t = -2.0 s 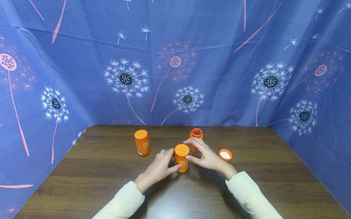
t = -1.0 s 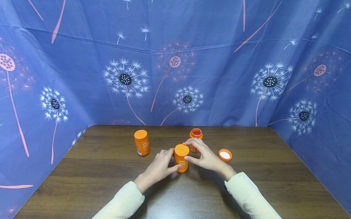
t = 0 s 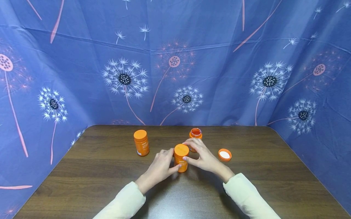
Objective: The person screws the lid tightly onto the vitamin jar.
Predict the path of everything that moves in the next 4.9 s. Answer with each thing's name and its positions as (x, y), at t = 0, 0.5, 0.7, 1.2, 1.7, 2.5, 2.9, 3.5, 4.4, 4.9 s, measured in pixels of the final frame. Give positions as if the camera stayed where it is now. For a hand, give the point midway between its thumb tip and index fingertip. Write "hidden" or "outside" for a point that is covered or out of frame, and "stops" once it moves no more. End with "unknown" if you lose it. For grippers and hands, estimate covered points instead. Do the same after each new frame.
orange vitamin jar: (182, 163) (182, 163) (182, 163) (181, 163) (182, 162) (173, 154) (167, 150) (164, 146) stops
orange jar lid: (181, 150) (181, 150) (181, 150) (181, 150) (182, 150) (173, 142) (166, 138) (162, 135) stops
left hand: (183, 161) (182, 161) (182, 161) (183, 158) (185, 154) (174, 147) (168, 143) (164, 139) (177, 134) (191, 137)
right hand: (186, 153) (186, 153) (185, 153) (188, 151) (198, 146) (219, 144) (224, 147) (226, 154) (228, 155) (229, 149)

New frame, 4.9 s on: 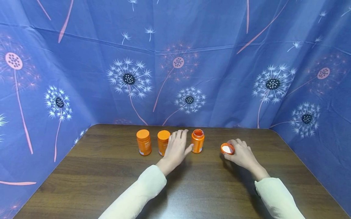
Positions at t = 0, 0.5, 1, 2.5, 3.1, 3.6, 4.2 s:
orange vitamin jar: (197, 141) (197, 141) (198, 141) (194, 148) (190, 151) (189, 155) (187, 157)
orange jar lid: (227, 150) (224, 149) (224, 148) (219, 147) (216, 148) (211, 147) (207, 148)
left hand: (193, 138) (197, 139) (200, 138) (196, 145) (193, 150) (190, 153) (188, 156)
right hand: (231, 150) (228, 149) (228, 149) (223, 149) (218, 150) (213, 151) (209, 151)

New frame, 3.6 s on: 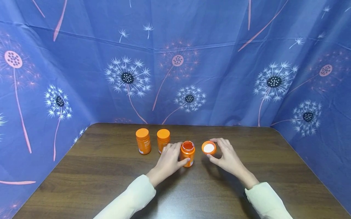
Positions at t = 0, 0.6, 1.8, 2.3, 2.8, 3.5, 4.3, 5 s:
orange vitamin jar: (188, 154) (186, 156) (184, 159) (184, 159) (184, 158) (183, 161) stops
orange jar lid: (209, 148) (205, 148) (197, 147) (196, 147) (193, 146) (188, 147) (185, 149) (184, 150)
left hand: (189, 153) (188, 155) (185, 158) (185, 157) (185, 158) (185, 158) stops
right hand: (213, 150) (209, 150) (200, 149) (199, 149) (198, 148) (192, 150) (188, 153) (188, 155)

